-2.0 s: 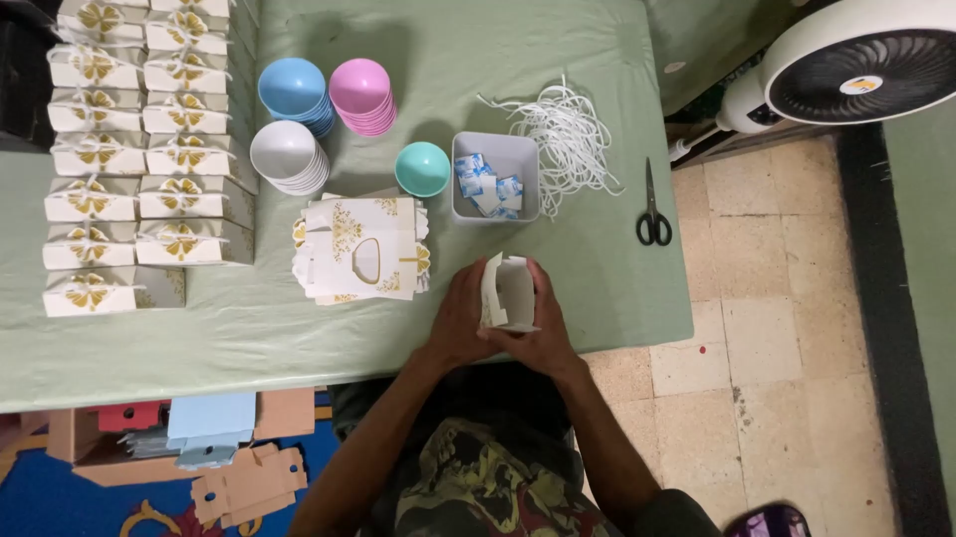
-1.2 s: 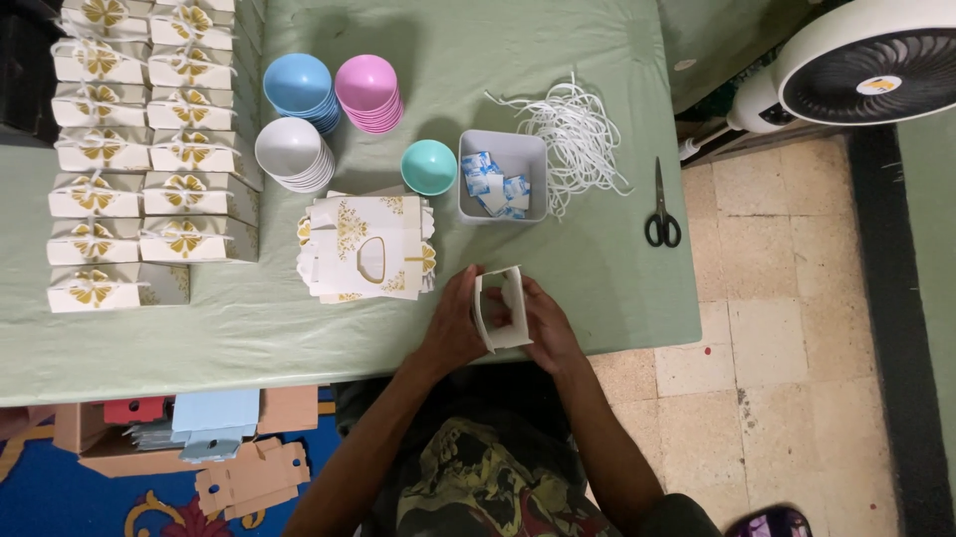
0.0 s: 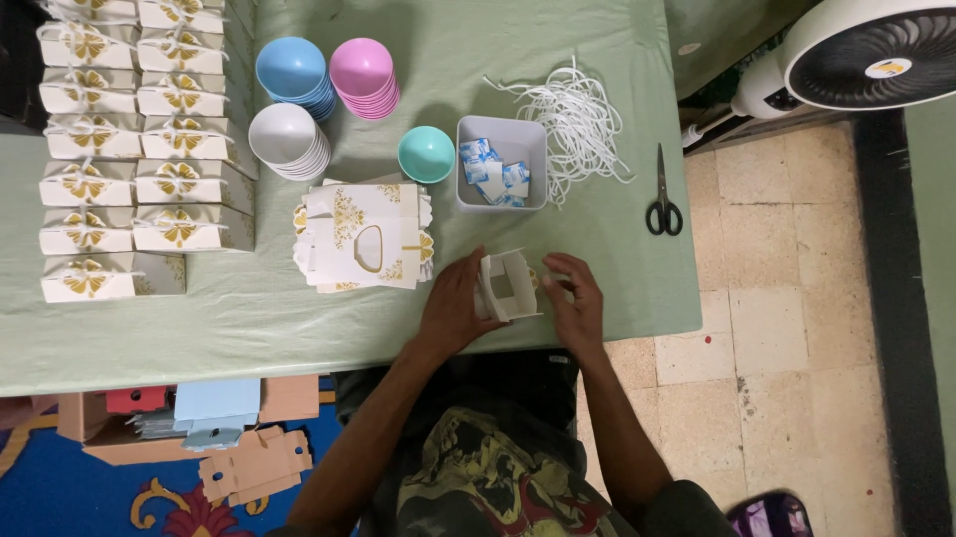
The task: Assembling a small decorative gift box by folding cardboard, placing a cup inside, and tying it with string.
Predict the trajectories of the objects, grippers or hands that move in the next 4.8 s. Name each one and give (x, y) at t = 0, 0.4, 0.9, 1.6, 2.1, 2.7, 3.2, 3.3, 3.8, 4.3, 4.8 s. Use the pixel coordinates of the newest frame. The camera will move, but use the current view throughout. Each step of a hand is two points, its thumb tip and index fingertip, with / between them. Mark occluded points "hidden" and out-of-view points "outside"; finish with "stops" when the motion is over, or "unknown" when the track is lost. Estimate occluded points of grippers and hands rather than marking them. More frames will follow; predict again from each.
left hand: (511, 320)/(479, 248) (510, 320)/(477, 248) (526, 322)/(479, 259) (528, 321)/(486, 265) (527, 314)/(487, 251) (525, 312)/(494, 256) (523, 314)/(515, 261) (522, 312)/(516, 263) stops
right hand: (548, 275)/(545, 258) (512, 289)/(516, 264) (516, 286)/(521, 263) (529, 281)/(538, 265) (518, 250)/(510, 246) (523, 254)/(515, 251) (525, 253)/(516, 248) (524, 253)/(517, 247) (524, 255)/(518, 251) (528, 245)/(517, 239) (517, 249)/(518, 246)

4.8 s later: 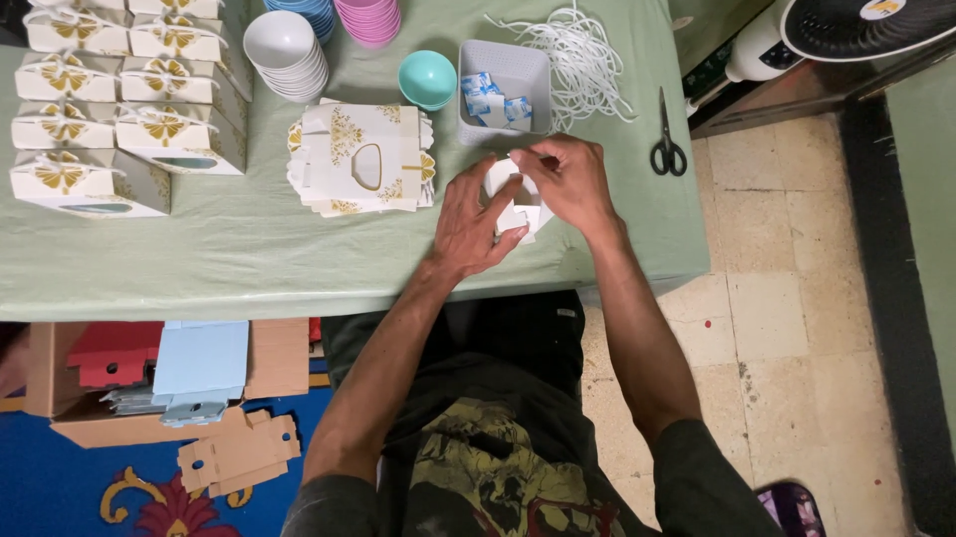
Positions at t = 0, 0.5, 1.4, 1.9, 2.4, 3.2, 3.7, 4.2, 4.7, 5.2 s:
right hand: (520, 155)/(520, 154) (518, 169)/(521, 159) (518, 182)/(522, 159) (522, 174)/(518, 164) (531, 205)/(527, 192) (539, 230)/(545, 232) (533, 209)/(542, 210) (529, 207)/(538, 203) (534, 195)/(538, 181) (484, 93)/(479, 77)

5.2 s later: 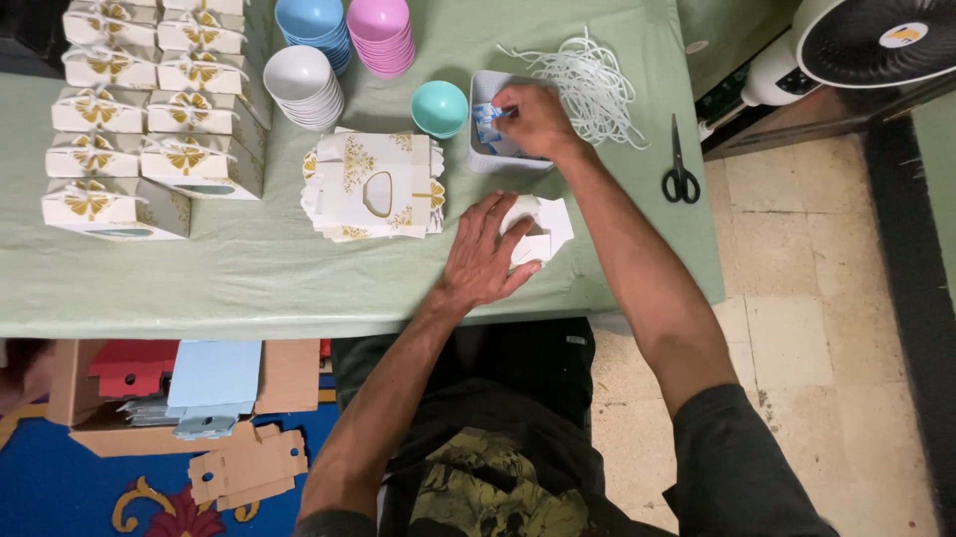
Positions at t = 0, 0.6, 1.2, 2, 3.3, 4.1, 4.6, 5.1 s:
right hand: (494, 122)/(490, 106) (488, 138)/(492, 96) (540, 238)/(543, 228) (539, 241)/(566, 196) (536, 217)/(531, 196) (529, 215)/(537, 195) (527, 221)/(529, 197) (523, 238)/(527, 201)

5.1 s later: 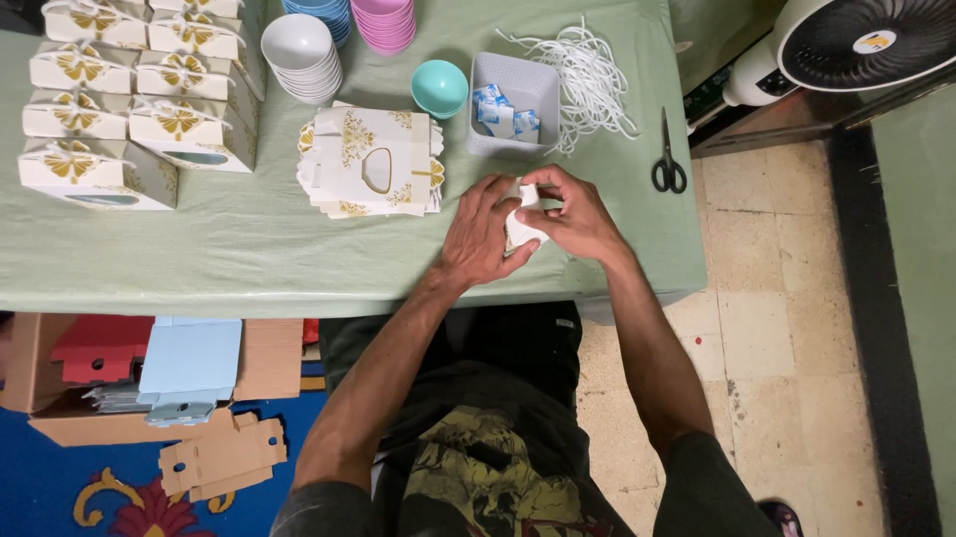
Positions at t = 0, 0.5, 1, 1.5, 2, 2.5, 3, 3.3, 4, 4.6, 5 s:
left hand: (540, 241)/(521, 202) (539, 240)/(521, 200) (539, 239)/(521, 195) (539, 240)/(520, 189) (540, 241)/(520, 188) (538, 241)/(521, 187) (540, 242)/(520, 189) (539, 243)/(522, 189) (539, 242)/(522, 189) (538, 242)/(521, 184) (538, 243)/(510, 179)
right hand: (521, 217)/(526, 181) (532, 206)/(531, 177) (531, 206)/(534, 177) (534, 201)/(517, 182) (527, 204)/(519, 183) (531, 203)/(518, 190) (536, 191)/(523, 176) (532, 193)/(522, 185) (530, 194)/(524, 186) (527, 203)/(521, 171) (523, 205)/(525, 168)

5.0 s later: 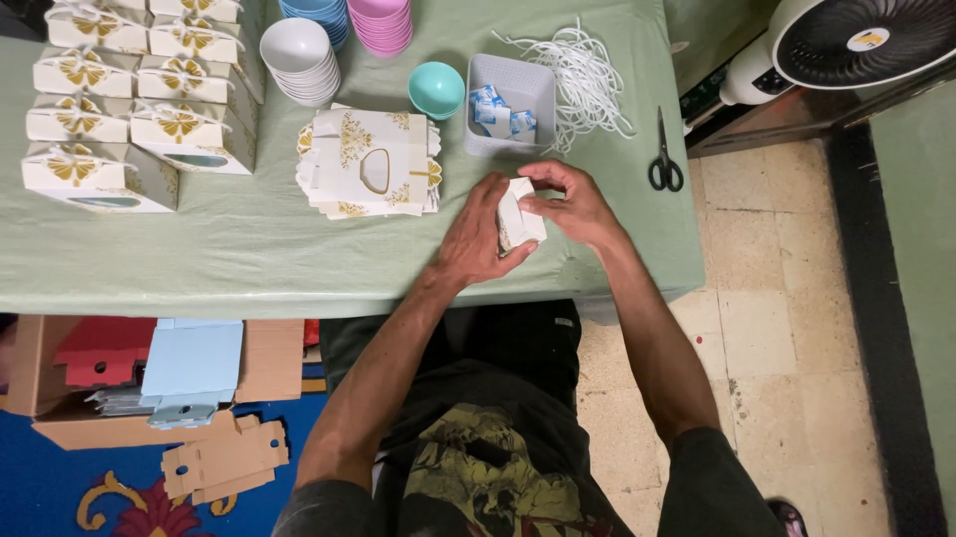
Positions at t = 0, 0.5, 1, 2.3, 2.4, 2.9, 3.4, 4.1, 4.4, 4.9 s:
white cardboard gift box: (521, 215) (518, 215) (513, 212) (548, 195) (544, 195) (517, 203) (515, 187) stops
left hand: (535, 243)/(507, 180) (535, 244)/(512, 180) (533, 246)/(503, 177) (492, 214)/(476, 201) (491, 225)/(472, 193) (518, 211)/(506, 186) (483, 189)/(484, 162) (505, 208)/(482, 161) stops
right hand: (520, 206)/(521, 169) (527, 191)/(519, 170) (551, 187)/(528, 164) (540, 232)/(557, 198) (535, 229)/(553, 195) (520, 250)/(531, 171) (538, 195)/(546, 170) (524, 214)/(547, 164) (512, 205)/(536, 159) (564, 191)/(578, 158)

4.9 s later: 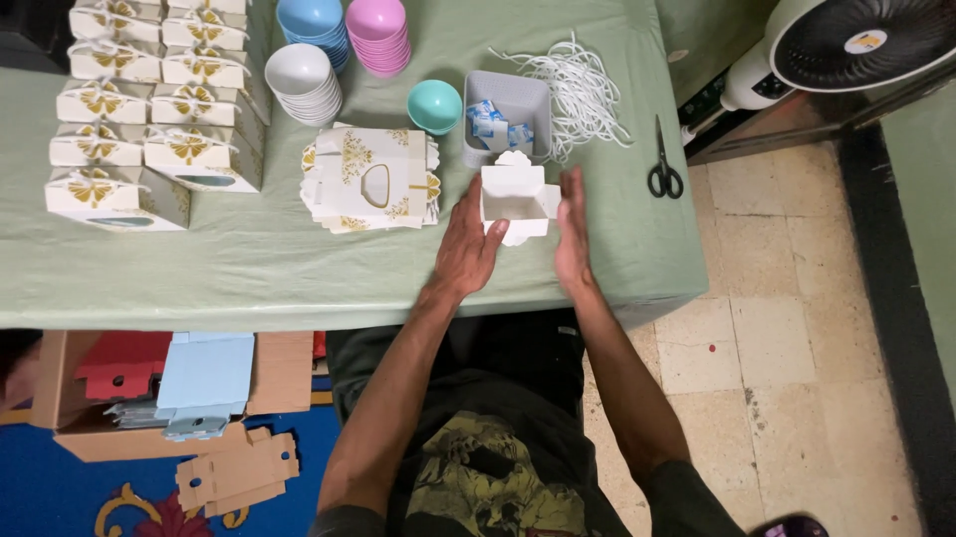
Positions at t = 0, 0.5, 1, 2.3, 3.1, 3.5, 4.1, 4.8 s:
teal plastic cup: (435, 106) (435, 106) (436, 107) (440, 67) (514, 202) (509, 209) stops
right hand: (561, 200)/(576, 167) (454, 114)/(450, 95) (448, 146)/(437, 115) (428, 111)/(440, 28) (534, 204)/(519, 178) (516, 223)/(510, 195) (531, 221)/(535, 202) (491, 120)/(487, 103)

